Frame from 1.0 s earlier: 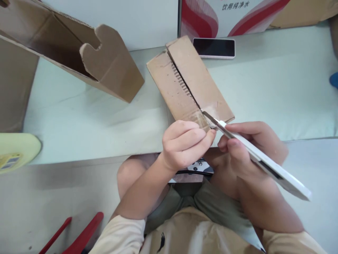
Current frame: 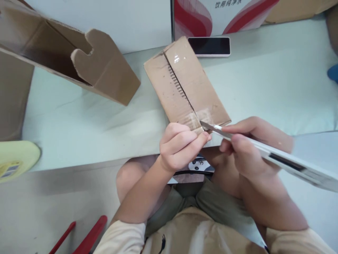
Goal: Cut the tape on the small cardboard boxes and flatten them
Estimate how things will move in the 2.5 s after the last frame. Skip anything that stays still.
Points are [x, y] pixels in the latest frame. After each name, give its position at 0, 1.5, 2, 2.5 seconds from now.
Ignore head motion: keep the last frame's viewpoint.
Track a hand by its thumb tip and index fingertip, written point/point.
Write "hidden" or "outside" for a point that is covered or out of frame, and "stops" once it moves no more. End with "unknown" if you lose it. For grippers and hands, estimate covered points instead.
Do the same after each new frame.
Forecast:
small taped cardboard box: [186, 87] [183, 63] [186, 68] [191, 73]
white utility knife: [272, 156] [221, 109] [204, 110] [214, 113]
left hand: [207, 136]/[210, 139] [152, 103]/[148, 103] [153, 102]/[156, 100] [160, 107]/[141, 86]
right hand: [228, 138]/[222, 138] [203, 105]/[209, 97] [189, 110]/[196, 96] [196, 110]/[203, 90]

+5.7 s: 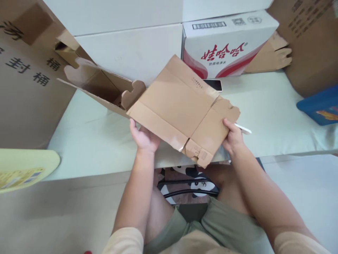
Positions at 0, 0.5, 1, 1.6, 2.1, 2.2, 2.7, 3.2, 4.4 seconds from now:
small taped cardboard box: [182, 109] [221, 85] [272, 51] stops
narrow cardboard box with notched flaps: [106, 88] [106, 88] [106, 88] [106, 88] [124, 99] [139, 112] [188, 136] [198, 136] [187, 138]
white utility knife: [242, 128] hidden hidden [154, 102] [157, 110] [185, 129] [255, 134] [268, 133] [249, 140]
left hand: [135, 116]/[154, 111] [160, 121]/[166, 123] [170, 126]/[169, 132] [115, 136]/[122, 141] [92, 140]/[99, 145] [85, 140]/[97, 142] [142, 133]/[150, 120] [171, 134]/[162, 119] [162, 129]/[162, 112]

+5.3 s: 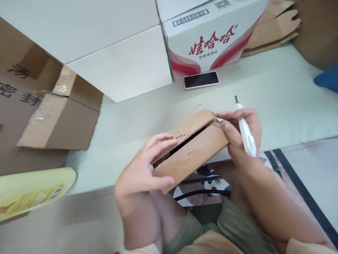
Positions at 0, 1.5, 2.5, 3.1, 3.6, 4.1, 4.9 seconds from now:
narrow cardboard box with notched flaps: [190, 150] [182, 126] [174, 127] [173, 125] [196, 140] [203, 138] [197, 140]
white utility knife: [245, 131] [220, 132] [215, 136] [218, 135] [231, 140] [273, 139] [230, 153]
left hand: [177, 183]/[178, 143] [166, 136]/[172, 122] [169, 139]/[176, 133] [140, 129]/[151, 127] [174, 133]/[177, 128] [191, 138]/[194, 124] [192, 141]/[195, 129]
right hand: [221, 122]/[230, 119] [203, 129]/[210, 126] [199, 132]/[205, 128] [200, 132]/[206, 129] [208, 139]/[218, 133] [268, 133]/[251, 115] [207, 142]/[203, 134]

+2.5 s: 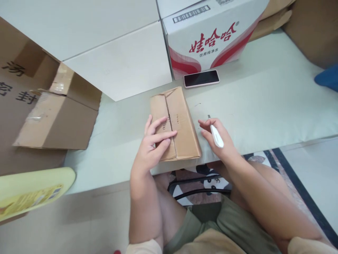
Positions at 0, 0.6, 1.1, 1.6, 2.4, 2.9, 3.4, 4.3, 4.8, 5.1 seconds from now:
narrow cardboard box with notched flaps: [174, 126] [173, 124] [196, 139] [204, 138] [201, 139] stops
white utility knife: [216, 135] [219, 135] [232, 139] [278, 139] [232, 152] [237, 153] [231, 157] stops
left hand: [169, 138]/[177, 132] [140, 128]/[151, 126] [175, 132]/[177, 127] [192, 138]/[195, 123] [193, 140]/[196, 128] stops
right hand: [199, 131]/[205, 127] [201, 131]/[207, 128] [209, 139]/[220, 132] [273, 133]/[255, 114] [209, 142]/[204, 133] [206, 139]/[205, 134] [203, 143]/[201, 135] [203, 145]/[200, 137] stops

